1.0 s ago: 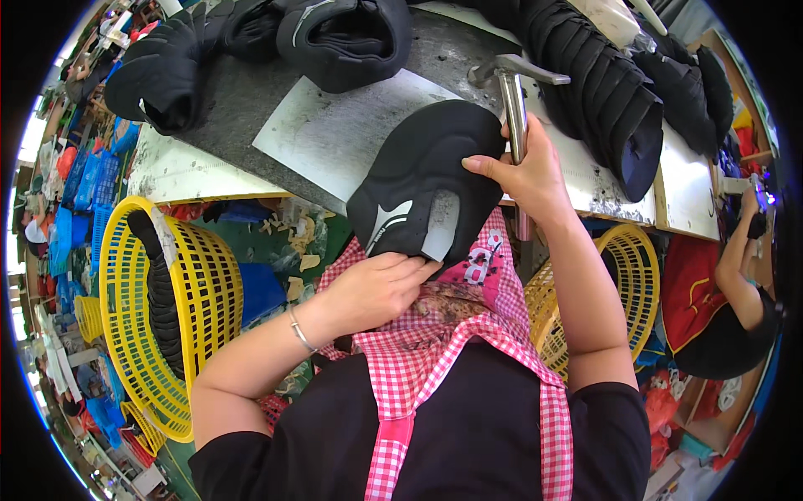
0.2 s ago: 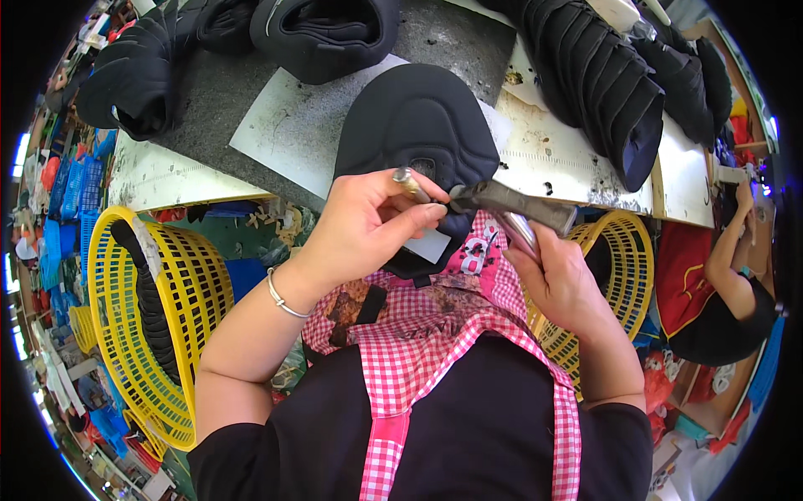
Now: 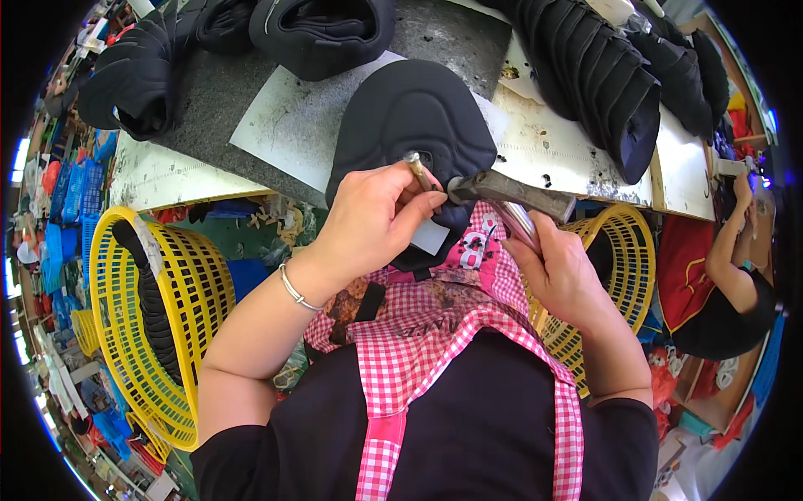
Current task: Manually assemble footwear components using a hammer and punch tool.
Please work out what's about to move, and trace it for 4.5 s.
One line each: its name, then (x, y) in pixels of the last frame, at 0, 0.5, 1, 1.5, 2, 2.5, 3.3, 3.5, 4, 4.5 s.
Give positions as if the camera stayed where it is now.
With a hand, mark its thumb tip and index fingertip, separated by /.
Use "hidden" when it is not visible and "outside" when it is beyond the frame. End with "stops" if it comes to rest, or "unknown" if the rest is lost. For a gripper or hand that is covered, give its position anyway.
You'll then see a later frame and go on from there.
steel claw hammer: (517, 219) (548, 223) (691, 132) (709, 119) (715, 104) (703, 91) (708, 89) (515, 222) (722, 77) (643, 69)
metal hole punch: (420, 173) (422, 169) (425, 166) (418, 151) (414, 137) (419, 123) (395, 180) (393, 178) (388, 173) (370, 158)
left hand: (433, 201)/(432, 195) (446, 215)/(439, 206) (436, 189)/(427, 180) (435, 175)/(428, 171) (433, 161)/(425, 158) (437, 144)/(428, 143) (405, 208)/(399, 201) (415, 223)/(412, 208) (400, 192)/(396, 184) (393, 175)/(389, 173)
right hand: (511, 247)/(522, 228) (536, 253)/(552, 253) (675, 162)/(648, 174) (683, 142)/(663, 144) (672, 135)/(657, 143) (682, 117)/(666, 131) (674, 141)/(649, 158) (498, 249)/(536, 234) (693, 106)/(671, 131) (619, 105)/(609, 120)

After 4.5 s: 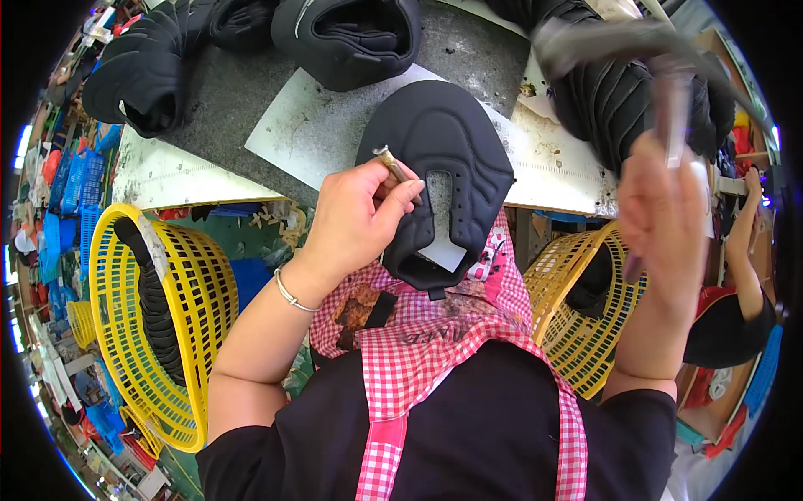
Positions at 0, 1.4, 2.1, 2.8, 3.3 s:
steel claw hammer: (671, 113) (538, 178) (724, 296) (687, 139) (704, 145)
metal hole punch: (394, 168) (420, 156) (334, 90) (288, 44) (446, 280)
black shoe upper with white logo: (437, 173) (438, 174) (686, 243) (677, 119) (687, 124)
black shoe upper with white logo: (348, 38) (348, 38) (368, 14) outside (467, 157)
left hand: (416, 187)/(411, 185) (420, 171)/(414, 163) (342, 87)/(341, 77) (306, 40)/(314, 22) (425, 274)/(431, 264)
right hand: (646, 145)/(633, 156) (525, 210)/(536, 202) (699, 285)/(706, 274) (671, 128)/(681, 122) (687, 142)/(692, 137)

